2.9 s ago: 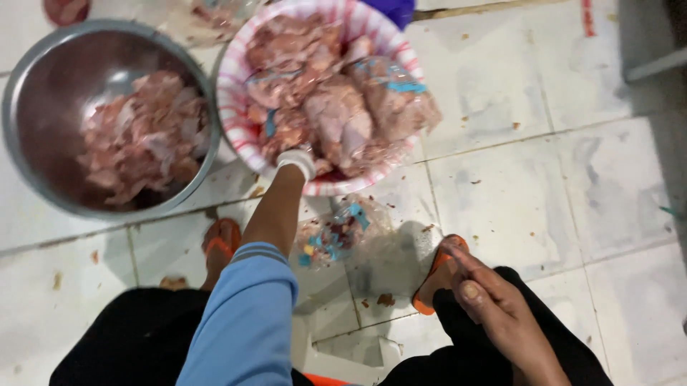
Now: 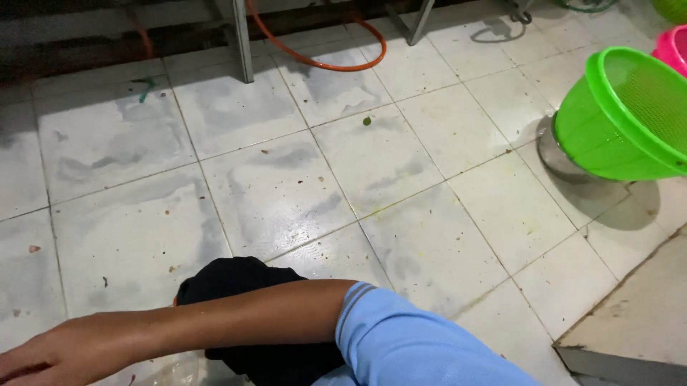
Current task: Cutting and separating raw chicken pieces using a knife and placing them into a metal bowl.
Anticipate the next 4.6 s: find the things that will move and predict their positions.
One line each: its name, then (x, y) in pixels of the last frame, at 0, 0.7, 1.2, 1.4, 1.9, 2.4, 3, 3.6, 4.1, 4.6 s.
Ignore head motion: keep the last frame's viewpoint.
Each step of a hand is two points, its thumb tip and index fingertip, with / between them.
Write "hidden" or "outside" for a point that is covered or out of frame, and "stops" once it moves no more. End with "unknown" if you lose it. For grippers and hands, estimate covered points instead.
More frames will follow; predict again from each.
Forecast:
right hand: (14, 383)/outside outside outside outside outside outside outside outside outside outside

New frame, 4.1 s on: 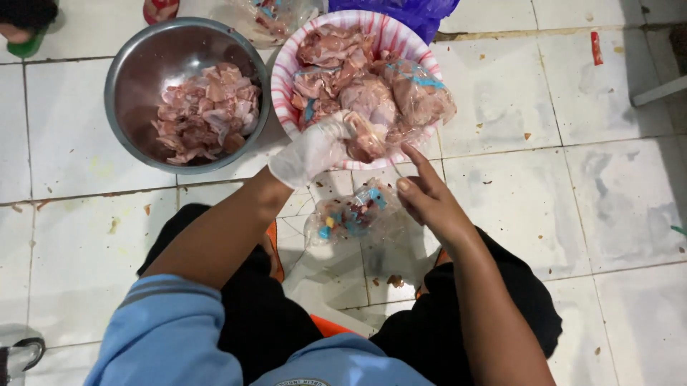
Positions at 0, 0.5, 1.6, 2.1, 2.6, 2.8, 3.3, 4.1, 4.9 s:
kitchen knife: (401, 179) (400, 157) (381, 181) (388, 173) (382, 174) (391, 161) (444, 181) (403, 170) (409, 163)
raw chicken piece: (365, 139) (373, 160) (373, 157) (367, 165) (362, 167) (364, 163) (376, 173) (368, 177) (366, 177)
left hand: (364, 128)/(365, 121) (359, 162)/(368, 126) (375, 177)/(373, 159) (373, 180)/(372, 145) (382, 174)/(375, 146) (382, 174)/(374, 134) (365, 195)/(378, 146) (377, 198)/(387, 152) (363, 198)/(376, 157)
right hand: (401, 178)/(401, 147) (409, 172)/(396, 151) (383, 192)/(385, 145) (398, 181)/(391, 157) (378, 181)/(384, 144) (387, 170)/(395, 142) (442, 152)/(437, 133) (405, 179)/(399, 153) (415, 172)/(405, 148)

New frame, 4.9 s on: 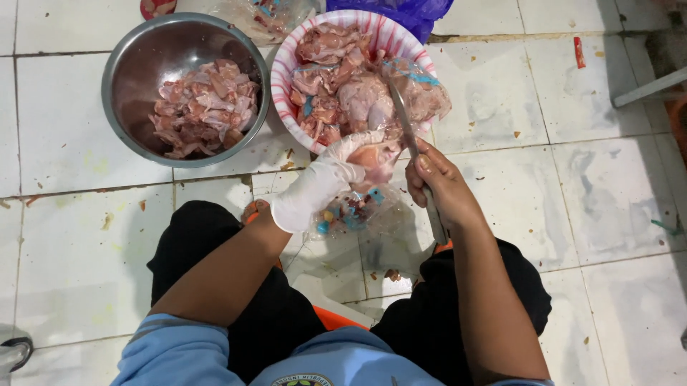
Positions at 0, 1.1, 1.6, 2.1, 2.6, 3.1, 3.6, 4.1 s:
kitchen knife: (413, 150) (400, 159) (436, 138) (419, 157) (403, 167) (382, 203) (384, 203) (375, 193)
raw chicken piece: (374, 162) (377, 170) (370, 169) (370, 182) (340, 174) (329, 170) (330, 168) (359, 174)
left hand: (371, 182)/(383, 143) (377, 174)/(381, 166) (375, 180)/(376, 168) (379, 155)/(374, 161) (325, 161)/(331, 157) (313, 180)/(317, 156) (317, 175)/(318, 156) (345, 169)/(348, 160)
right hand: (419, 158)/(409, 136) (407, 166)/(402, 138) (442, 146)/(433, 125) (421, 154)/(418, 133) (407, 174)/(405, 165) (379, 204)/(381, 198) (381, 201)/(383, 197) (375, 198)/(373, 164)

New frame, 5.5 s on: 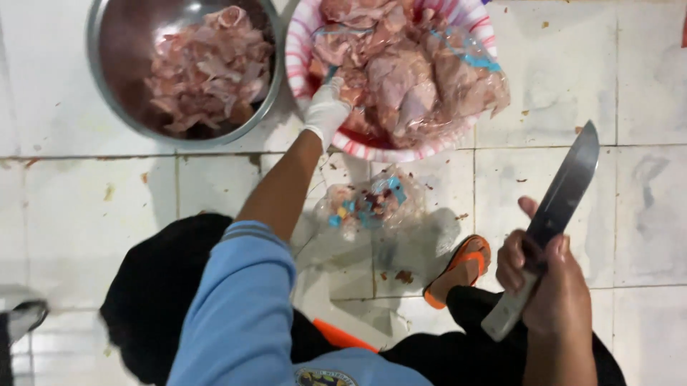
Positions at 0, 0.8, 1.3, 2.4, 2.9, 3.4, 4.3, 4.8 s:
kitchen knife: (545, 227) (479, 190) (398, 224) (473, 194) (529, 202) (485, 203) (440, 193) (445, 197)
raw chicken piece: (349, 89) (388, 84) (392, 181) (304, 120) hidden hidden hidden hidden
raw chicken piece: hidden hidden hidden hidden hidden (370, 73) (408, 189) (399, 202)
left hand: (350, 101)/(341, 83) (385, 79)/(385, 55) (382, 187)/(392, 146) (309, 129)/(298, 117) (356, 114)/(344, 96) (351, 57)/(374, 45) (415, 193)/(402, 163) (401, 188)/(406, 150)
right hand: (561, 236)/(523, 201) (487, 219)/(484, 171) (385, 243)/(407, 190) (476, 221)/(470, 181) (529, 215)/(521, 181) (485, 221)/(482, 180) (450, 210)/(435, 177) (456, 204)/(427, 184)

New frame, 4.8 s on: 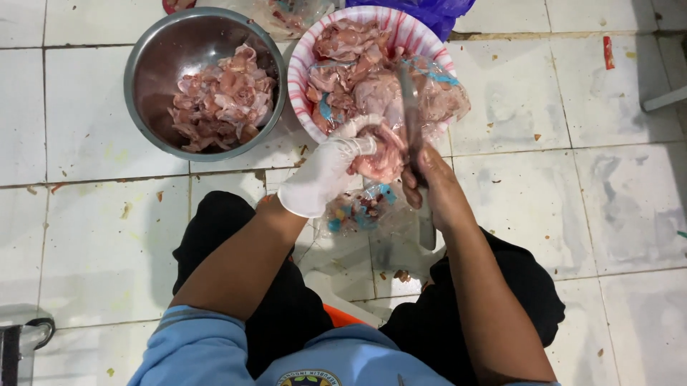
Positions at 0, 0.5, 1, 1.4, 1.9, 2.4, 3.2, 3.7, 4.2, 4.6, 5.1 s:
kitchen knife: (415, 150) (424, 147) (394, 160) (395, 158) (396, 156) (420, 150) (414, 170) (401, 168) (400, 155) (397, 159) (391, 161)
raw chicken piece: (381, 154) (396, 149) (385, 144) (389, 148) (390, 159) (392, 154) (389, 157) (388, 156) (387, 155) (383, 158) (381, 165)
left hand: (381, 141)/(383, 115) (387, 147)/(381, 119) (395, 151)/(379, 116) (394, 161)/(389, 129) (402, 167)/(397, 156) (393, 164)/(396, 138) (383, 154)/(391, 131) (393, 140)/(387, 144) (403, 157)/(390, 156) (390, 145)/(377, 148) (396, 163)/(387, 152)
right hand: (423, 151)/(402, 145) (429, 152)/(414, 136) (401, 173)/(406, 136) (403, 166)/(405, 135) (398, 167)/(408, 136) (425, 160)/(419, 131) (425, 183)/(426, 140) (407, 179)/(409, 145) (406, 163)/(404, 148) (403, 164)/(396, 152) (392, 167)/(391, 162)

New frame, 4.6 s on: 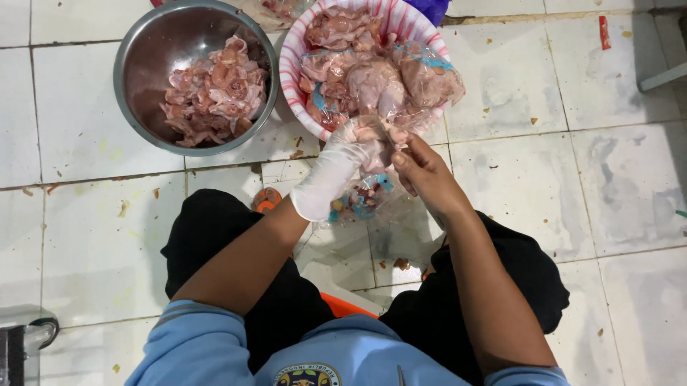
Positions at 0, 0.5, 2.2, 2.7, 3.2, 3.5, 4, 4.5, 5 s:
kitchen knife: (391, 145) (384, 148) (384, 186) (387, 181) (377, 174) (384, 173) (381, 165) (376, 127) (397, 135)
raw chicken piece: (377, 145) (375, 152) (366, 165) (366, 156) (367, 174) (372, 165) (371, 165) (359, 154) (369, 151)
left hand: (383, 132)/(370, 135) (389, 150)/(380, 139) (340, 167)/(346, 156) (361, 172)/(374, 154) (377, 170)/(382, 166) (377, 173)/(378, 162) (380, 170)/(382, 162) (357, 136)/(367, 128) (372, 154)/(369, 130)
right hand: (396, 150)/(389, 138) (385, 153)/(384, 149) (382, 186)/(377, 162) (385, 191)/(384, 145) (380, 183)/(382, 140) (390, 173)/(386, 141) (393, 165)/(390, 140) (379, 136)/(376, 136) (405, 136)/(394, 124)

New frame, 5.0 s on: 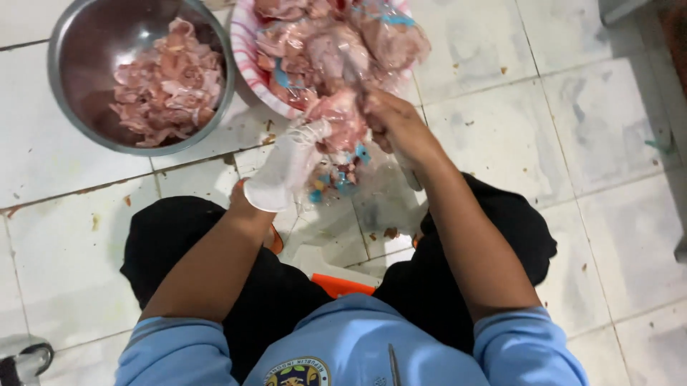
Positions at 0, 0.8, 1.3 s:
kitchen knife: (365, 102) (354, 116) (362, 144)
raw chicken piece: (337, 122) (333, 129) (340, 137)
left hand: (340, 125)/(333, 100) (332, 116)/(327, 100) (338, 132)/(339, 114)
right hand: (373, 101)/(360, 90) (355, 127)/(354, 96) (369, 144)/(352, 124)

